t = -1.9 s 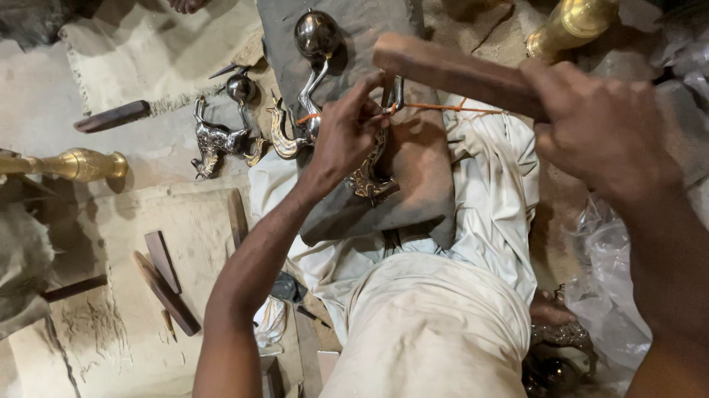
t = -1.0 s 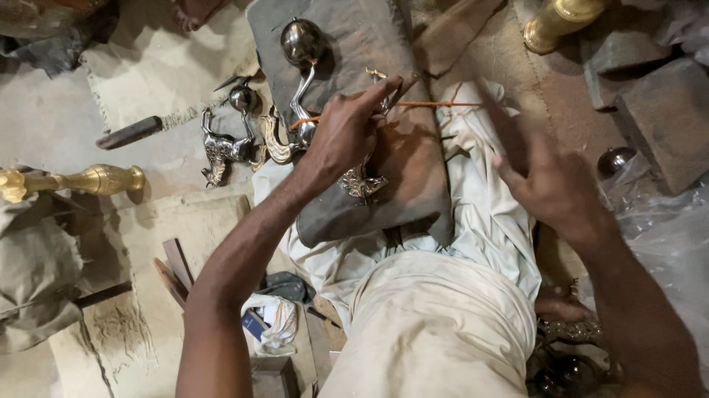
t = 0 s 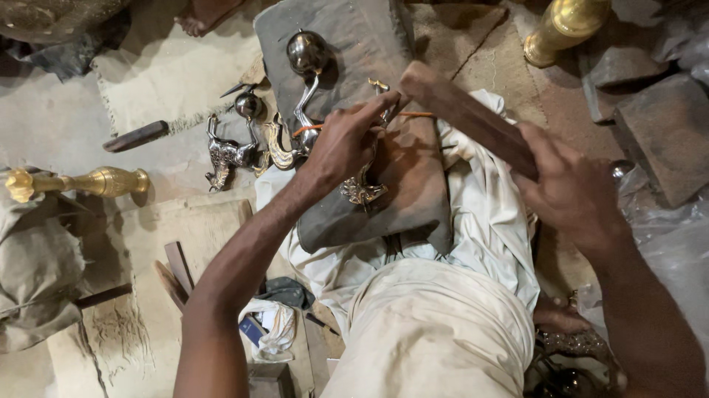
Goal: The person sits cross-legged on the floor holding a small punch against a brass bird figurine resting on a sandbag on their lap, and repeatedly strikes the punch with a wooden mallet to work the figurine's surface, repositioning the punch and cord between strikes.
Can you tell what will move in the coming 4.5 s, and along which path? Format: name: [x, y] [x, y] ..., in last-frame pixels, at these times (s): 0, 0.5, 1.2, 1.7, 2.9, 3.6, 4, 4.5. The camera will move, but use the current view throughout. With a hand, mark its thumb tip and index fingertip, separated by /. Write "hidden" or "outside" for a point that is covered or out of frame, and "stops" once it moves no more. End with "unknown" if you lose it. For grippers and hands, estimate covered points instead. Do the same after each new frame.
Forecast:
long wooden mallet stick: [479, 124] [499, 99] [475, 141] [480, 116] [471, 118] [477, 118] stops
small metal punch: [393, 108] [379, 116] [362, 125] [364, 125] [358, 127] [360, 127] [361, 124] [369, 99]
left hand: [372, 134]/[398, 93] [329, 120]/[321, 103] [382, 152]/[359, 116] [383, 148]/[359, 117] [377, 152]/[356, 120] [379, 151]/[356, 120] [379, 149]/[359, 116] [383, 127]/[362, 84]
right hand: [503, 163]/[524, 118] [476, 169]/[504, 135] [402, 155]/[422, 143] [401, 149]/[419, 141] [396, 148]/[413, 139] [401, 147]/[418, 138] stops

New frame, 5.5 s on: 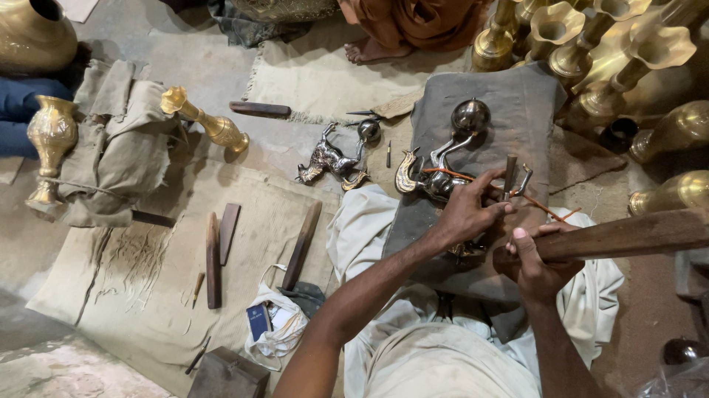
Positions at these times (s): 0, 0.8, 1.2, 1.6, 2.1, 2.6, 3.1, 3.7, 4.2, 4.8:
long wooden mallet stick: [615, 239] [613, 239] [613, 241] [616, 243] [617, 244] [616, 244] [617, 243] [611, 243] [605, 243] [670, 206]
small metal punch: [508, 177] [508, 176] [508, 177] [508, 177] [509, 176] [508, 177] [510, 177] [510, 176] [509, 176] [477, 173]
left hand: [511, 208]/[506, 169] [509, 208]/[506, 170] [510, 208]/[504, 171] [510, 207]/[506, 169] [509, 207]/[506, 169] [510, 208]/[505, 171] [510, 208]/[507, 170] [510, 208]/[505, 172] [511, 208]/[505, 170] [486, 187]/[480, 149]
right hand: [520, 230]/[543, 229] [520, 230]/[543, 228] [521, 229]/[543, 229] [522, 231]/[545, 232] [521, 233]/[545, 231] [519, 233]/[542, 231] [517, 232]/[543, 231] [515, 232]/[538, 230] [513, 235]/[536, 231] [578, 253]/[615, 244]

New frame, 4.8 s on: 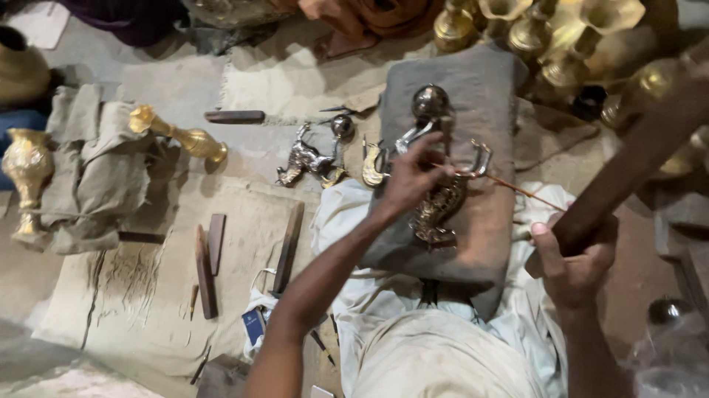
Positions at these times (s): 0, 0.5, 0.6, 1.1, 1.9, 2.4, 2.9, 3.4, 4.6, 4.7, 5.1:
long wooden mallet stick: [623, 171] [620, 218] [599, 222] [549, 211] [569, 243] [537, 241] [557, 206] [471, 205] [527, 206] [512, 198] [544, 199]
small metal punch: [441, 158] [462, 179] [480, 174] [493, 181] [506, 199] [501, 205] [473, 187] hidden hidden hidden hidden
left hand: [451, 171]/[442, 134] [461, 188]/[476, 156] [465, 195]/[486, 164] [469, 199]/[502, 168] [476, 202]/[517, 191] [485, 204]/[520, 201] [453, 209]/[482, 173] [440, 209]/[437, 199] [434, 207]/[426, 190] [436, 201]/[435, 185] [438, 186]/[437, 173]
right hand: [541, 228]/[575, 215] [556, 264]/[591, 259] [554, 269]/[593, 247] [532, 269]/[567, 239] [521, 274]/[553, 258] [504, 295]/[531, 270] [563, 259]/[586, 223] [546, 230]/[542, 200] [550, 209]/[534, 169] [551, 203]/[528, 162] [589, 220]/[569, 177]

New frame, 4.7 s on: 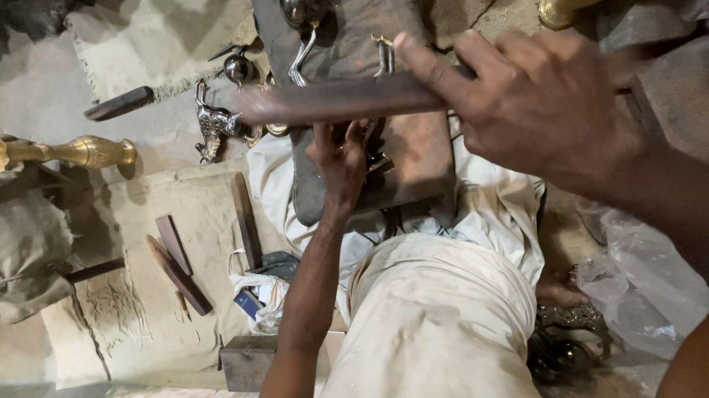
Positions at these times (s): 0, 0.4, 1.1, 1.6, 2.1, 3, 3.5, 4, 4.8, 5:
long wooden mallet stick: [410, 95] [454, 79] [507, 121] [536, 45] [435, 46] [421, 48] [374, 57] [382, 46] [479, 59] [551, 52]
small metal punch: hidden hidden [411, 107] [379, 97] [373, 93] [336, 121] [325, 113] [335, 99] [382, 85] [316, 76]
left hand: [352, 122]/[341, 105] [348, 104]/[339, 90] [396, 122]/[425, 97] [375, 114]/[389, 71] [361, 116]/[367, 74] [354, 122]/[338, 104] [349, 113]/[312, 104] [352, 108]/[325, 85] [371, 109]/[379, 62] [340, 97]/[318, 62]
right hand: [453, 85]/[414, 41] [506, 86]/[473, 40] [514, 141]/[524, 115] [518, 105]/[538, 87] [498, 71]/[496, 29] [433, 39]/[410, 5] [399, 41]/[371, 9] [435, 35]/outside [514, 102]/[522, 55] [533, 106]/[561, 95]

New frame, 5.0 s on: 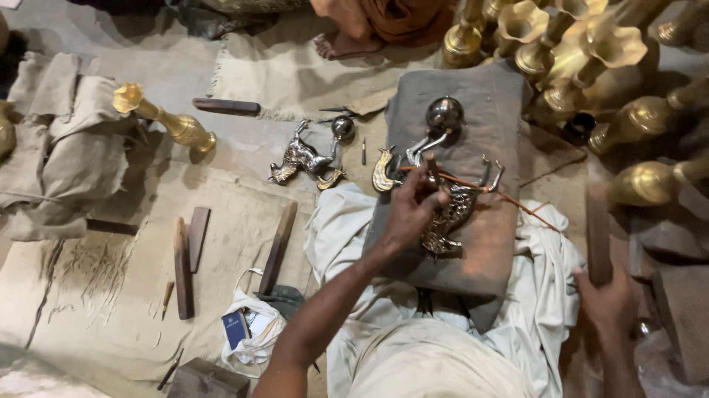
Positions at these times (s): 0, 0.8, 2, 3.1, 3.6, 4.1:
long wooden mallet stick: [599, 232] hidden hidden hidden [619, 237] [600, 201]
small metal punch: [432, 171] [467, 202] [469, 204] [405, 162] [472, 160] [498, 185]
left hand: [443, 194]/[438, 163] [479, 221]/[474, 190] [478, 222]/[474, 193] [424, 187]/[408, 156] [469, 185]/[480, 154] [480, 193]/[508, 178]
right hand: [574, 266]/[599, 268] [562, 299]/[577, 304] [583, 301]/[592, 297] [582, 298]/[596, 285] [590, 291]/[607, 260] [604, 238]/[628, 220]

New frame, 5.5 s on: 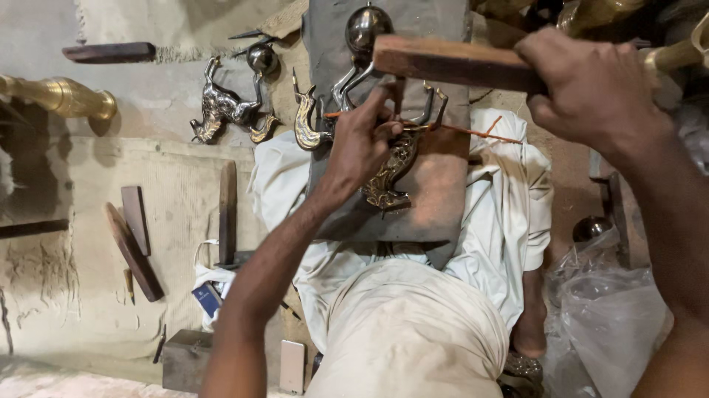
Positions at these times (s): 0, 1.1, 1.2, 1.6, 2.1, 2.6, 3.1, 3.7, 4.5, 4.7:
long wooden mallet stick: [471, 65] [471, 37] [491, 45] [561, 74] [516, 122] [580, 107] [501, 92] [485, 40] [542, 120] [525, 140]
small metal punch: [398, 97] [389, 91] [401, 87] [430, 101] [437, 111] [436, 105] [402, 100] [391, 92] [446, 99] [440, 105]
left hand: [395, 121]/[398, 91] [394, 116]/[390, 87] [400, 117]/[397, 82] [407, 125]/[427, 93] [412, 130]/[432, 103] [402, 126]/[432, 102] [397, 119]/[404, 95] [398, 118]/[397, 94] [404, 120]/[436, 101] [407, 121]/[441, 99]
right hand: [535, 93]/[530, 40] [544, 60]/[527, 27] unknown

